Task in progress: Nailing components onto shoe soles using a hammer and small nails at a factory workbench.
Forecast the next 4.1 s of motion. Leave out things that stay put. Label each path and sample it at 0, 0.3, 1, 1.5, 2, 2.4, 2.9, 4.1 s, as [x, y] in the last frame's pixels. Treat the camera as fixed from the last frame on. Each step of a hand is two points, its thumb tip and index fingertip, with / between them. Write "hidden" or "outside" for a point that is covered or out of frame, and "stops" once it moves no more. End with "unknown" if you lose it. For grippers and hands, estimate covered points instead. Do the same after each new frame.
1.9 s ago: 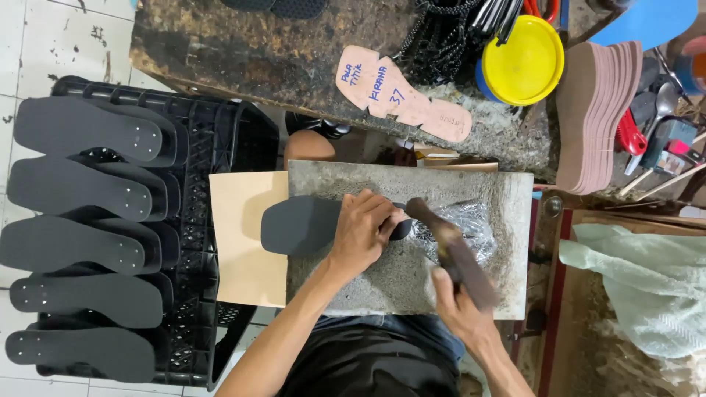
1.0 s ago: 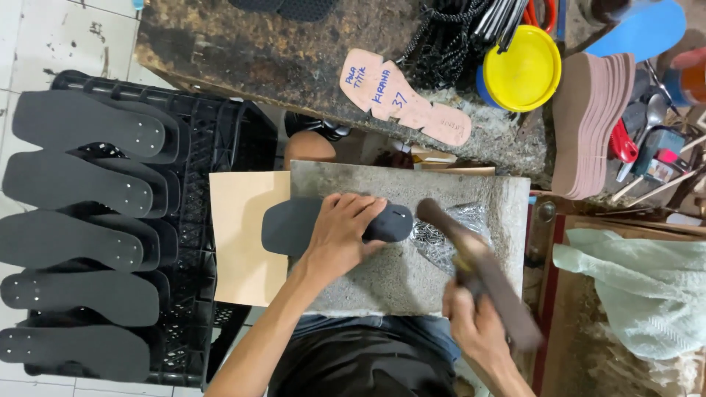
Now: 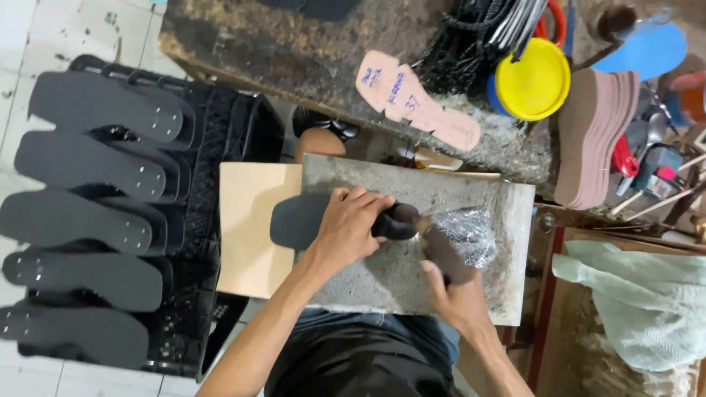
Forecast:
hammer with dark handle: [439, 245] [439, 243] [383, 302] [394, 304] [394, 304] [388, 302] [445, 303] [460, 270]
black heeled shoe sole: [331, 221] [331, 221] [340, 218] [342, 219] [354, 216] [354, 216] [344, 218] [341, 219]
left hand: [384, 239]/[390, 200] [386, 242]/[390, 200] [386, 232]/[413, 212] [393, 239]/[407, 215] [437, 276]/[428, 263] [404, 230]/[405, 222] [414, 235]/[412, 225] [407, 236]/[408, 224]
right hand: [424, 269]/[431, 273] [432, 264]/[436, 237] [402, 316]/[417, 303] [441, 233]/[444, 230] [436, 259]/[431, 266] [393, 320]/[404, 293] [435, 315]/[442, 300] [445, 289]/[450, 275]

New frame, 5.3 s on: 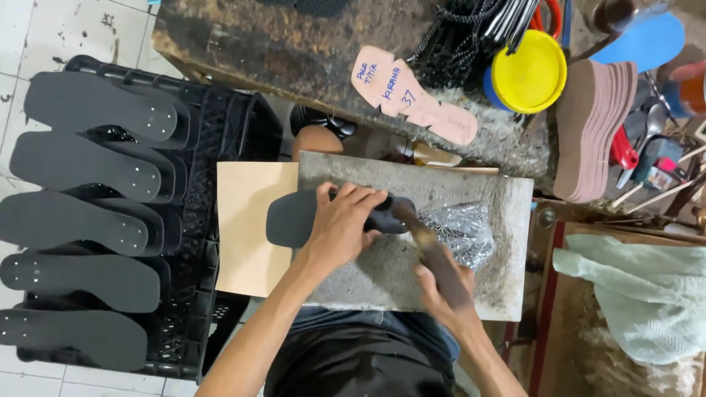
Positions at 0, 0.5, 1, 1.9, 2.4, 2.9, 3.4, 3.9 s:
hammer with dark handle: [435, 256] [473, 310] [425, 259] [396, 295] [396, 295] [396, 295] [386, 293] [448, 254]
black heeled shoe sole: [329, 217] [330, 216] [332, 216] [344, 230] [344, 220] [349, 216] [339, 216] [334, 217]
left hand: [375, 229]/[384, 194] [376, 232]/[382, 196] [375, 230]/[383, 194] [371, 240]/[383, 247] [402, 252]/[399, 224] [404, 261]/[405, 252] [398, 216]/[391, 216] [394, 213]/[390, 218]
right hand: [432, 269]/[432, 263] [444, 292]/[438, 285] [415, 274]/[424, 278] [447, 231]/[446, 230] [450, 242]/[446, 253] [411, 247]/[409, 261] [389, 315]/[407, 304] [432, 278]/[436, 257]

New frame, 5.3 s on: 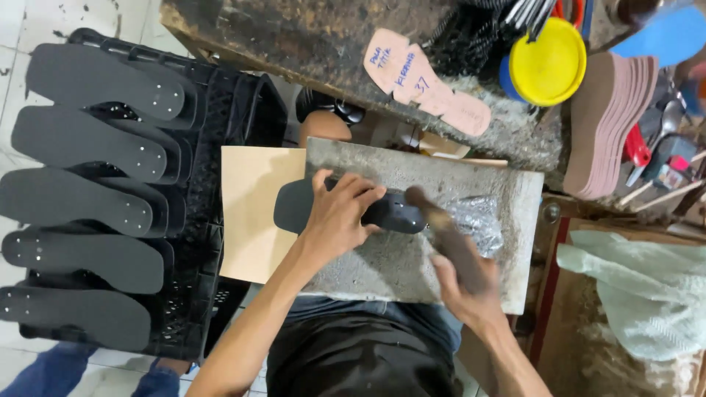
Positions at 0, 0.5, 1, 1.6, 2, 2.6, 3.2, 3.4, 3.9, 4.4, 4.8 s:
hammer with dark handle: [452, 243] [491, 302] [414, 250] [397, 281] [397, 281] [397, 281] [430, 281] [441, 254] [445, 253] [482, 275] [486, 284]
black heeled shoe sole: [344, 208] [343, 210] [341, 208] [343, 200] [339, 199] [343, 194] [333, 199] [331, 200] [330, 198] [339, 201] [335, 206]
left hand: [376, 232]/[381, 193] [372, 229]/[378, 194] [372, 226]/[375, 191] [373, 216]/[391, 198] [401, 219]/[408, 207] [388, 215]/[389, 203] [396, 214]/[394, 206] [396, 208]/[393, 208] [397, 203]/[384, 221] [381, 226]/[377, 181] [364, 215]/[368, 181]
right hand: [447, 263]/[455, 255] [450, 286]/[444, 270] [412, 269]/[429, 263] [441, 218]/[445, 214] [456, 220]/[456, 218] [396, 275]/[406, 254] [424, 298]/[427, 282] [432, 276]/[433, 249] [424, 266]/[430, 260] [459, 284]/[448, 290] [450, 290]/[449, 298]

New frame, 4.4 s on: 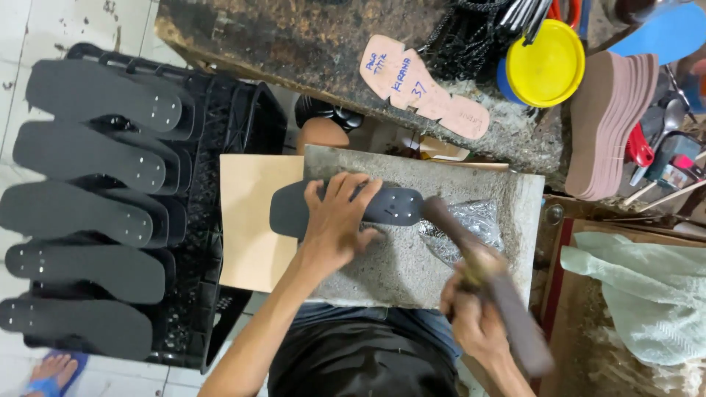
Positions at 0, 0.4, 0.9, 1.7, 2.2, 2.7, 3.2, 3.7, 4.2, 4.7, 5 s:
hammer with dark handle: [485, 282] [490, 291] [423, 255] [419, 265] [390, 279] stops
black heeled shoe sole: [342, 206] [339, 210] [341, 211] [340, 207] [349, 256] [349, 255] [225, 236] [77, 285] [69, 273] stops
left hand: [384, 231]/[380, 186] [367, 220]/[371, 186] [367, 222]/[374, 189] [369, 221]/[375, 183] [371, 228]/[382, 205] [363, 273]/[374, 251] [236, 301]/[211, 295] [86, 306]/[87, 300] [74, 290]/[72, 293] [264, 231]/[256, 223] [351, 207]/[349, 195]
right hand: [463, 290]/[451, 297] [453, 297]/[452, 304] [423, 278]/[417, 274] [410, 273]/[416, 263] [408, 273]/[411, 247] [409, 240]/[401, 208] [282, 261]/[288, 244] [122, 315]/[120, 293] [110, 300]/[107, 274] [252, 109]/[256, 88] outside

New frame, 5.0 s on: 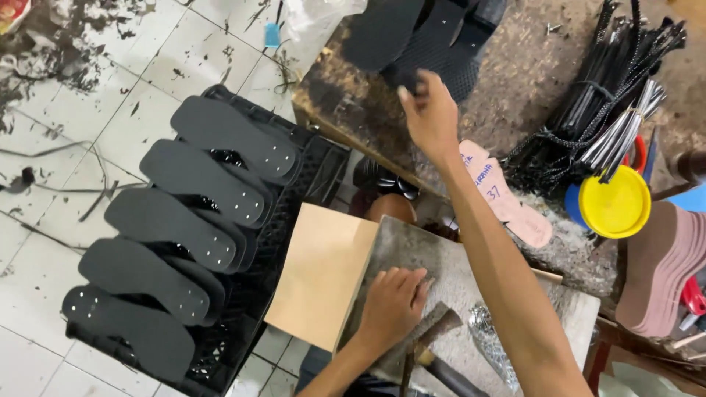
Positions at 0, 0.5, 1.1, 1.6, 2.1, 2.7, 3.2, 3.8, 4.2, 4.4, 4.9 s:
black heeled shoe sole: [428, 46] [437, 28] [455, 273] outside outside outside [464, 334] [419, 293] [428, 290] stops
left hand: [424, 285]/[424, 274] [427, 277]/[425, 268] [397, 251]/[413, 250] [468, 342]/[464, 333] [480, 374]/[466, 354] outside/[479, 377] [460, 349]/[469, 316] [440, 307]/[464, 296] [505, 346]/[505, 332] [497, 357]/[490, 342] [484, 338]/[484, 314]
right hand: [403, 93]/[418, 74] [396, 31]/[414, 43] [474, 296]/[491, 298] [492, 363]/[484, 332] [481, 373]/[489, 337] outside/[515, 367] [517, 343]/[514, 337] [510, 335]/[512, 335] [518, 341]/[518, 328] [499, 345]/[497, 342] [483, 362]/[476, 342]

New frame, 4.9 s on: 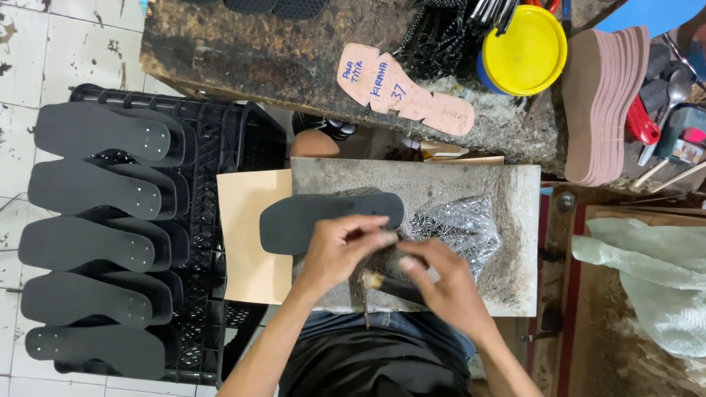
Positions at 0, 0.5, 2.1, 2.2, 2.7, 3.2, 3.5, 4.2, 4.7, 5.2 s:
hammer with dark handle: [386, 285] [404, 299] [444, 240] [463, 259] [486, 303] [414, 234] [410, 241] [393, 299] stops
black heeled shoe sole: [327, 215] [318, 220] [312, 221] [312, 221] [309, 220] [310, 220] [312, 221] [332, 216] stops
clear plastic bag of nails: [461, 229] [461, 229] [461, 229] [461, 229] [461, 229] [461, 229] [461, 229] [469, 227] [492, 237] [480, 234]
left hand: [391, 244]/[390, 221] [392, 205]/[387, 204] [386, 236]/[371, 194] [376, 238]/[366, 195] [366, 234]/[362, 193] [366, 234]/[365, 193] [364, 236]/[366, 196] [431, 211]/[440, 211] [483, 200]/[486, 209] [468, 199]/[470, 207]
right hand: [401, 268]/[395, 251] [406, 313]/[406, 288] [430, 261]/[436, 249] [446, 274]/[442, 265] [438, 280]/[435, 284] [394, 257]/[401, 221] [401, 265]/[412, 255] [441, 257]/[447, 254] [497, 260]/[501, 263] [476, 255]/[480, 254]

